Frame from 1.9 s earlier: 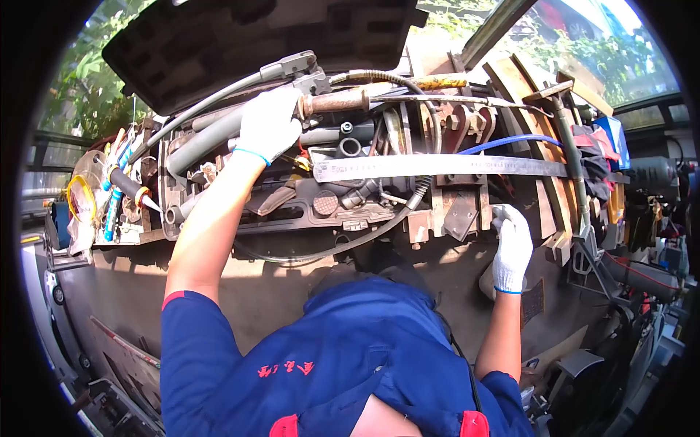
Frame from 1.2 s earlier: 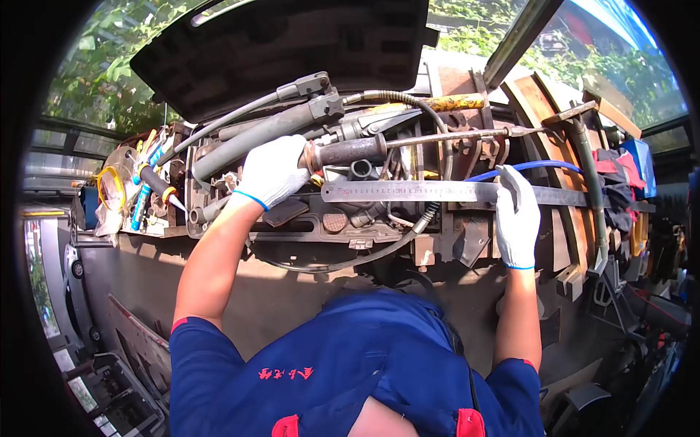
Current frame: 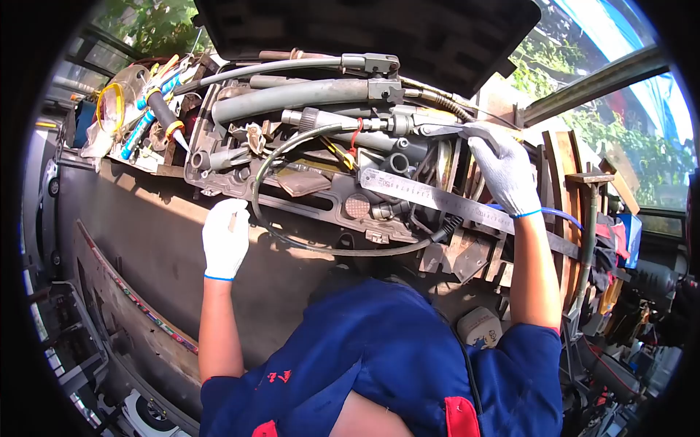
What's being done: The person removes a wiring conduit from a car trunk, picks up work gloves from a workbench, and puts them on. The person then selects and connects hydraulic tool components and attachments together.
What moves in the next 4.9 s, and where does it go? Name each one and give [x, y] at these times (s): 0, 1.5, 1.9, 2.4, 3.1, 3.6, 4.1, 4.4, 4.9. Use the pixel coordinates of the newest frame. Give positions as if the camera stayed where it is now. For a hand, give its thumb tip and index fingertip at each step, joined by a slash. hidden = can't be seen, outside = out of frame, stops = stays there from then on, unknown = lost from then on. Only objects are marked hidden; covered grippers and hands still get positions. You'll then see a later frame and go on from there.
grey hydraulic spreader wedge: [421, 122] [422, 126] [427, 128] [433, 133] [296, 165] [352, 231] [377, 241] [378, 238] [353, 233]
black hydraulic hose: [339, 252] [358, 252] [357, 252] [365, 256] [317, 295] [307, 288] [315, 285] [317, 294] [324, 289]
left hand: [244, 209]/[243, 203] [380, 125]/[372, 120] [381, 127]/[373, 122] [391, 134]/[381, 128] [243, 218]/[239, 201] [281, 253]/[280, 234] [303, 255]/[305, 233] [303, 255]/[304, 234] [302, 261]/[292, 254]
right hand: [475, 141]/[469, 131] [481, 260]/[478, 251] [485, 260]/[480, 251] [486, 256]/[482, 246] [392, 256]/[381, 241] [363, 224]/[338, 224] [382, 238]/[369, 226] [383, 236]/[370, 224] [348, 236]/[341, 226]

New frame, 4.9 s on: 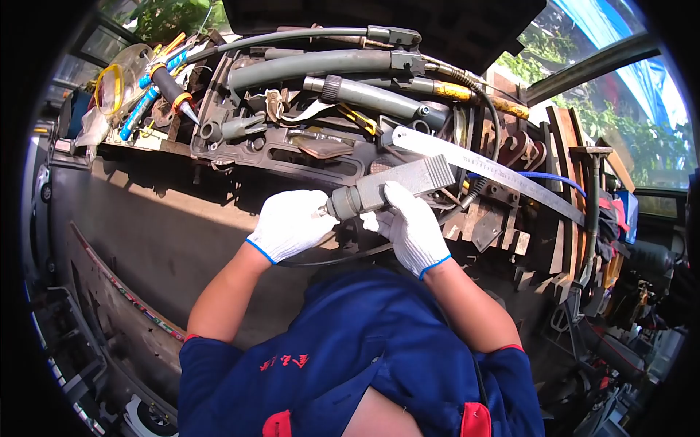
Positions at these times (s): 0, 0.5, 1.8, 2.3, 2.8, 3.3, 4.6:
grey hydraulic spreader wedge: [392, 186] [336, 147] [296, 101] [328, 110] [373, 90] [397, 129] [227, 129]
black hydraulic hose: [350, 257] [347, 256] [277, 151] [267, 175] [297, 202] [314, 249] [356, 245]
left hand: [334, 220]/[322, 215] [290, 207]/[281, 207] [236, 128]/[237, 127] [257, 143]/[247, 141] [307, 146]/[301, 128] [293, 193]/[287, 165] [277, 204]/[298, 192]
right hand: [392, 183]/[379, 178] [404, 169]/[402, 164] [411, 69]/[421, 58] [300, 124]/[304, 121] [292, 146]/[295, 124] [311, 165]/[304, 163] [227, 178]/[243, 159]

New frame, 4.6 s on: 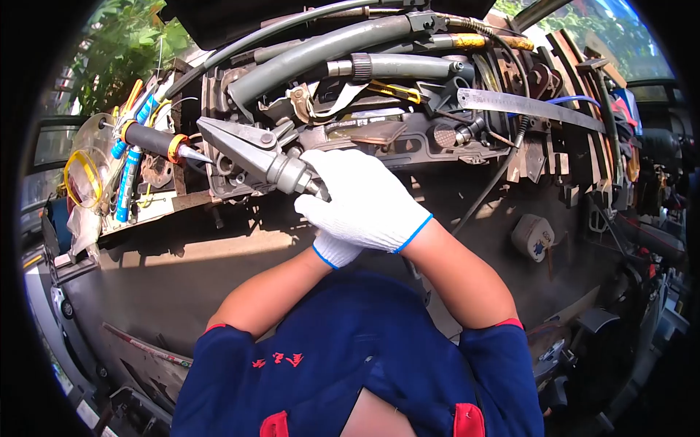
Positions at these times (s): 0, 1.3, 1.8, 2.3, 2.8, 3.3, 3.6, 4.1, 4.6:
grey hydraulic spreader wedge: [255, 151] [285, 131] stops
black hydraulic hose: [465, 219] [470, 241] [475, 182] [487, 185] [458, 241] [467, 261] [467, 258] [508, 234] [496, 219]
grey hydraulic hand pump with lever: [323, 49] [326, 50] [327, 57] [331, 55] [341, 41] stops
left hand: [364, 210]/[375, 188] [232, 63]/[224, 58] [196, 86]/[199, 74] [200, 66]/[206, 48] [453, 220]/[460, 205] [470, 252]/[468, 249] [477, 229]/[473, 223] [526, 228]/[515, 222] [556, 177]/[550, 172]
right hand: [315, 204]/[320, 174] [448, 169]/[450, 145] [445, 165]/[447, 143] [445, 170]/[454, 154] [441, 248]/[449, 238] [522, 281]/[521, 277] [539, 255]/[536, 249] [599, 181]/[594, 171] [566, 63]/[557, 54]

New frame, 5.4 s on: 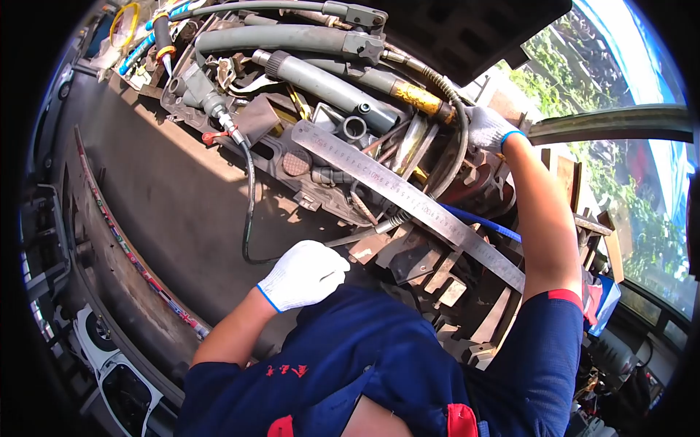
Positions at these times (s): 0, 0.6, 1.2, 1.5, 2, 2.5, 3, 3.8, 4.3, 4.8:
chipped yellow extension tube: [472, 122] [481, 142] [478, 140] [495, 156] [531, 143] [609, 360] [510, 411] [540, 366] [543, 304] [528, 307]
chipped yellow extension tube: [416, 97] [416, 97] [437, 113] [434, 113] [441, 113] stops
left hand: [343, 275]/[345, 270] [334, 160]/[341, 154] [405, 103]/[405, 92] [402, 100]/[403, 89] [426, 95]/[419, 83] [534, 215]/[538, 202] [557, 305]/[566, 310] [514, 293]/[527, 284] [445, 239]/[465, 226] [478, 258]/[495, 248]
right hand: [462, 134]/[459, 123] [468, 150]/[468, 132] [466, 143]/[469, 137] [487, 167]/[482, 152] [540, 138]/[544, 122] [643, 368]/[649, 342] [529, 408]/[533, 398] [546, 367]/[555, 347] [538, 314]/[555, 299] [525, 315]/[540, 305]

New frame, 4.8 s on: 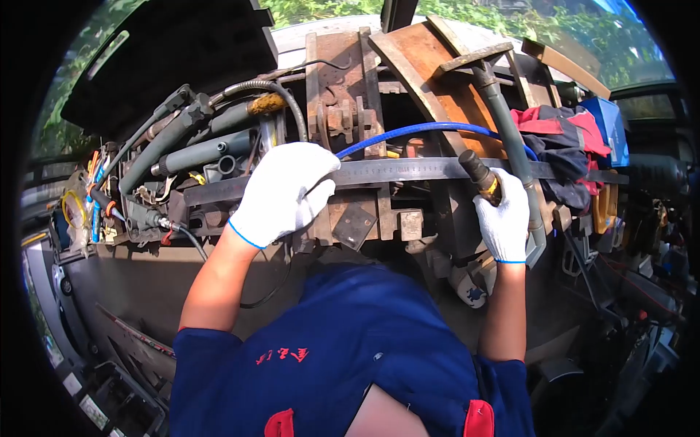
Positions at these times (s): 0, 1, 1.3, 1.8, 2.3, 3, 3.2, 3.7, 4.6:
chipped yellow extension tube: [488, 186] [490, 188] [490, 188] [493, 203] stops
chipped yellow extension tube: [265, 105] [273, 102] [272, 103] [269, 103] [270, 104] [273, 102] [275, 105] [279, 102] [473, 109]
left hand: [323, 184]/[331, 164] [260, 113]/[259, 103] [262, 114]/[261, 100] [251, 117]/[249, 102] [246, 116]/[246, 111] [247, 115]/[246, 107] [247, 122]/[246, 111] [248, 120]/[244, 112] [286, 90]/[271, 89]
right hand: [484, 196]/[491, 174] [481, 199]/[496, 165] [477, 195]/[495, 158] [374, 99]/[367, 77] [278, 117]/[273, 96] [285, 112]/[286, 94] [288, 116]/[294, 102] [293, 109]/[299, 99] [445, 146]/[445, 130]

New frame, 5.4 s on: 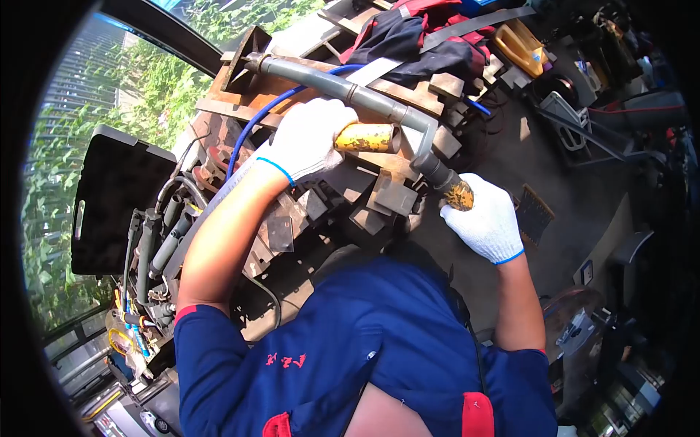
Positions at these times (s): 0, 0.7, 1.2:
chipped yellow extension tube: [339, 138] [333, 206] [333, 202]
chipped yellow extension tube: [457, 192] [452, 219] [413, 226]
left hand: [339, 144]/[350, 121] [337, 214]/[345, 200] [375, 217]/[383, 205]
right hand: [447, 207]/[455, 188] [459, 232]/[458, 214] [428, 252]/[420, 190]

